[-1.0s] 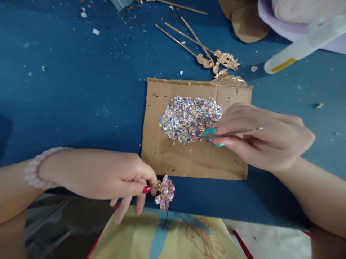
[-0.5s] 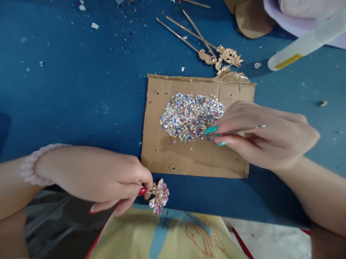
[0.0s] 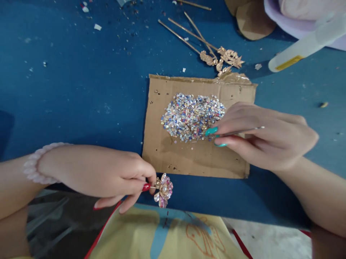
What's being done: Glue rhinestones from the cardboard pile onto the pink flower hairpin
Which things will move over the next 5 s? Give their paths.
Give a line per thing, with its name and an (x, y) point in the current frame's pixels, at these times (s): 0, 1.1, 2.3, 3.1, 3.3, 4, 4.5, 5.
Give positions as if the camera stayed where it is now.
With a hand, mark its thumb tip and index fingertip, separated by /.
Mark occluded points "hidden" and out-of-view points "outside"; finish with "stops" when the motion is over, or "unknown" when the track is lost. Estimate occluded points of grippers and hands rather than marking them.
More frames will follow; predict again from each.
pink flower hairpin: (162, 189) (169, 154) (169, 152) (169, 152) (170, 151) (170, 153) (170, 160) (158, 95)
metal tweezers: (234, 133) (234, 136) (226, 148) (218, 167) (215, 172) (219, 164) (219, 162) (217, 155)
left hand: (142, 189)/(146, 203) (157, 156)/(161, 165) (158, 154)/(162, 164) (159, 152)/(165, 162) (159, 152)/(165, 162) (161, 156)/(164, 163) (158, 165)/(156, 174) (145, 109)/(148, 116)
right hand: (213, 137)/(215, 143) (213, 138)/(212, 145) (210, 148)/(210, 152) (208, 162)/(206, 164) (209, 166)/(206, 167) (209, 159)/(209, 162) (206, 158)/(206, 159) (203, 155)/(206, 156)

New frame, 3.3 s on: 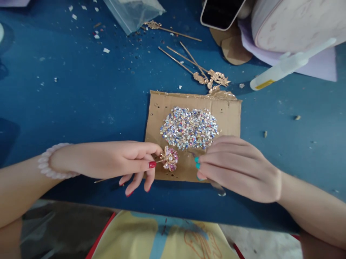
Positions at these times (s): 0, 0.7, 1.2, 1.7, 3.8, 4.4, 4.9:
pink flower hairpin: (168, 159) (169, 161) (168, 167) (158, 108) hidden (167, 65) (141, 73)
metal tweezers: (209, 177) (212, 170) (212, 168) (210, 162) stops
left hand: (158, 160)/(164, 170) (160, 163)/(162, 170) (157, 172)/(155, 181) (147, 120)/(149, 127) unknown
right hand: (203, 172)/(201, 173) (203, 166)/(203, 168) (200, 164)/(201, 165) (198, 162)/(201, 163) stops

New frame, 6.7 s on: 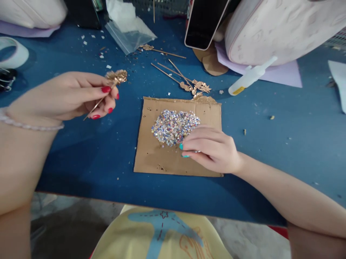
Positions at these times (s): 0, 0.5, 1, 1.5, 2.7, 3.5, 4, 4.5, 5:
pink flower hairpin: (128, 94) (134, 107) (146, 129) (144, 146) (169, 169) (169, 176) (169, 167) (168, 170) (167, 172)
metal tweezers: (189, 150) (190, 148) (190, 148) (190, 148) (195, 144) (194, 146) (194, 149) (193, 148) (194, 151)
right hand: (183, 152)/(182, 153) (184, 150)/(184, 151) (181, 151)/(184, 150) (181, 151)/(184, 151) (178, 146)/(182, 148) (176, 150)/(183, 150) (175, 153)/(181, 152) stops

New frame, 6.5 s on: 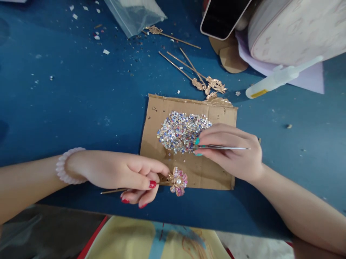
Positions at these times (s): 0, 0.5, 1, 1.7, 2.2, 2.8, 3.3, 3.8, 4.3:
pink flower hairpin: (176, 181) (176, 178) (177, 170) (177, 169) (177, 169) (177, 168) (177, 169) (176, 169) (173, 165)
metal tweezers: (220, 147) (222, 138) (225, 129) (224, 132) (224, 132) (223, 133) stops
left hand: (161, 185)/(178, 188) (161, 181)/(178, 179) (160, 179)/(176, 171) (162, 179)/(176, 172) (164, 179)/(173, 175) (164, 179)/(172, 176) (163, 180)/(172, 176) (164, 179)/(172, 178) (164, 180)/(169, 178)
right hand: (193, 149)/(197, 148) (203, 134)/(198, 137) (208, 127)/(204, 129) (206, 131)/(201, 134) (206, 131)/(200, 134) (205, 131)/(201, 136) stops

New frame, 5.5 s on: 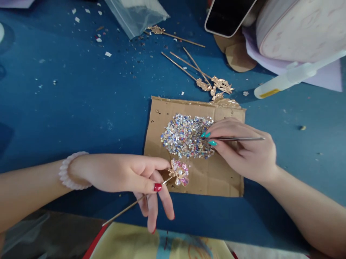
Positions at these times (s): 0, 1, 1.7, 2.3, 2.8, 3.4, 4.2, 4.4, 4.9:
left hand: (170, 188)/(184, 187) (171, 188)/(173, 191) (169, 184)/(176, 187) (169, 185)/(176, 188) (169, 184)/(172, 189) (169, 186)/(173, 186) (170, 185)/(169, 184) (170, 185)/(170, 185) (168, 186)/(175, 187)

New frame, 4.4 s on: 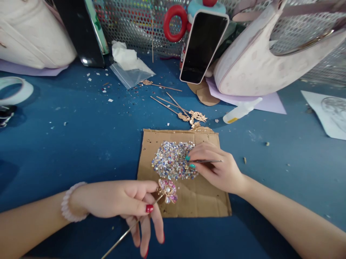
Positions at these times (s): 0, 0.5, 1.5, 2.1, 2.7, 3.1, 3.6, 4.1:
right hand: (193, 160)/(189, 163) (192, 161)/(189, 163) (193, 158)/(189, 161) (196, 153)/(191, 158) (196, 155)/(191, 160) (195, 159)/(191, 164) (196, 155)/(190, 160) (196, 156)/(190, 162)

